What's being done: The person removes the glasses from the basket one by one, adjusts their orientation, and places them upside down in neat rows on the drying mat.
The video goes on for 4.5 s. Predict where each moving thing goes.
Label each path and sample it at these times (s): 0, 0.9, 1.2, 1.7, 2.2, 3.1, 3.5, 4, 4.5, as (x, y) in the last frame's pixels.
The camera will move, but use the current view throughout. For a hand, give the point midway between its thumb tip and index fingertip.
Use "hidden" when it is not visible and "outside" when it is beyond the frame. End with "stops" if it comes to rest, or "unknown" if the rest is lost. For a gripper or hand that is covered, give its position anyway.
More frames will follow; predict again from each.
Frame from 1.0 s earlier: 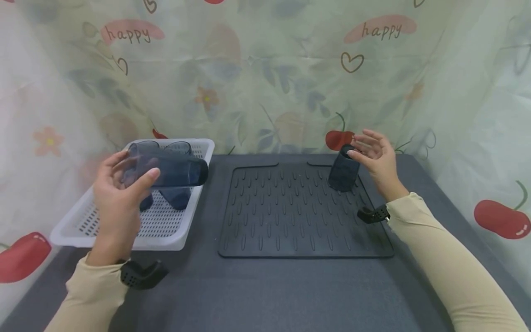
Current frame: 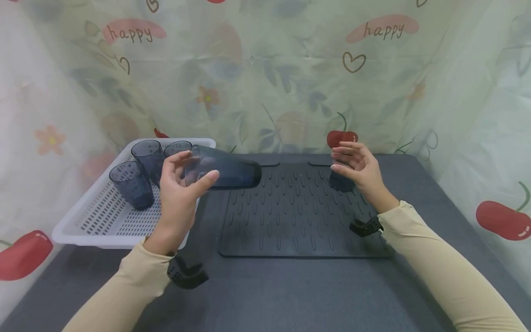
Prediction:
translucent dark blue glass: (224, 171) (256, 170) (263, 171) (273, 175) (277, 177) (280, 181) (285, 184) (290, 188) (290, 189)
left hand: (206, 163) (238, 162) (245, 163) (254, 167) (258, 169) (261, 174) (266, 187) (274, 196) (282, 204)
right hand: (334, 156) (316, 166) (309, 171) (299, 177) (294, 180) (293, 182) (300, 178) (304, 171) (300, 171)

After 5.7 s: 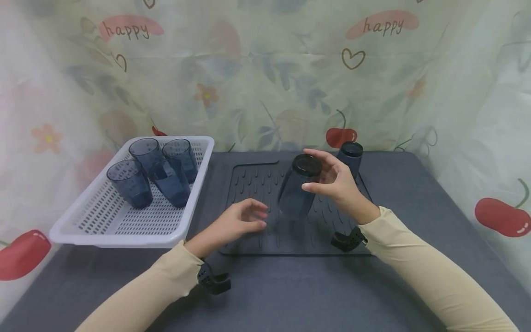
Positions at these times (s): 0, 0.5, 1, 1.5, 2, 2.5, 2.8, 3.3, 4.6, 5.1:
translucent dark blue glass: (299, 186) (300, 172) (303, 156) (306, 150) (308, 160) (308, 163) stops
right hand: (303, 168) (302, 156) (302, 140) (304, 136) (306, 145) (307, 148) (307, 148) stops

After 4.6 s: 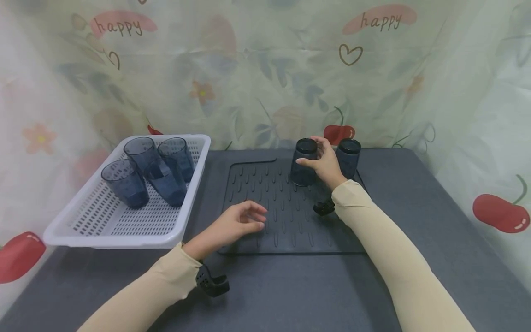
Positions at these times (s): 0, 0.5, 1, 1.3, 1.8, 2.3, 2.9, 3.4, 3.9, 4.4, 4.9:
left hand: (265, 216) (264, 212) (253, 194) (239, 179) (205, 156) (165, 138) (118, 136) (110, 148) (106, 157) (116, 158) (119, 161)

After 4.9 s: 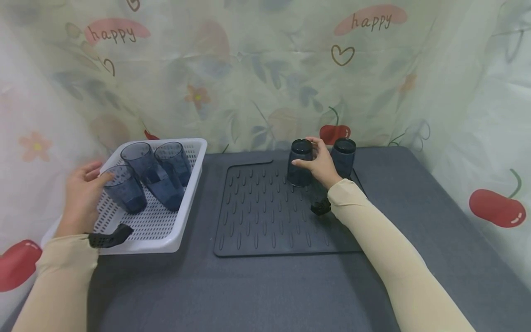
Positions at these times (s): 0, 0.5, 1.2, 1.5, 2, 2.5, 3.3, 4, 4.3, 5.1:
left hand: (115, 166) (118, 168) (122, 172) (124, 174) (125, 176) (125, 176) (125, 180) (114, 181) (114, 181) (106, 171)
right hand: (299, 150) (299, 150) (299, 151) (299, 151) (299, 150) (299, 150) (299, 150) (298, 148) (299, 146) (308, 138)

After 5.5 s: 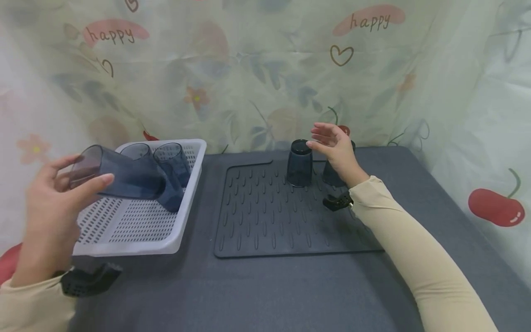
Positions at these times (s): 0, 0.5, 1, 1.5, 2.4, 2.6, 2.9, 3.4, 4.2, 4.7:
translucent dark blue glass: (119, 175) (154, 170) (194, 169) (227, 170) (252, 177) (254, 178) (257, 179) (260, 180) stops
left hand: (103, 167) (134, 161) (171, 161) (205, 164) (230, 172) (232, 173) (235, 174) (238, 175) stops
right hand: (309, 135) (311, 137) (304, 152) (294, 167) (283, 177) (281, 178) (279, 179) (277, 180) stops

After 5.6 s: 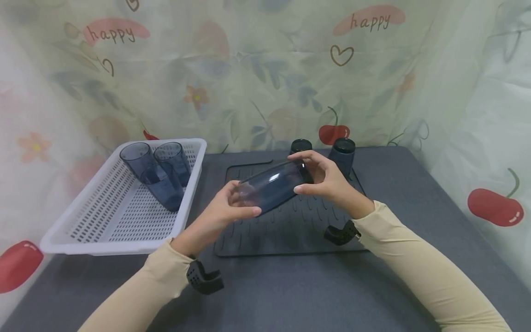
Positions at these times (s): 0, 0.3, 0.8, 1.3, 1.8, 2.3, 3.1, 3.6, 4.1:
translucent dark blue glass: (272, 186) (277, 191) (284, 197) (287, 196) (290, 195) (289, 192) (278, 180) (273, 163) (265, 155)
left hand: (256, 197) (267, 206) (280, 214) (274, 218) (269, 230) (267, 245) (265, 249) unknown
right hand: (290, 172) (292, 170) (289, 172) (289, 171) (292, 171) (292, 170) (279, 161) (272, 146) (264, 139)

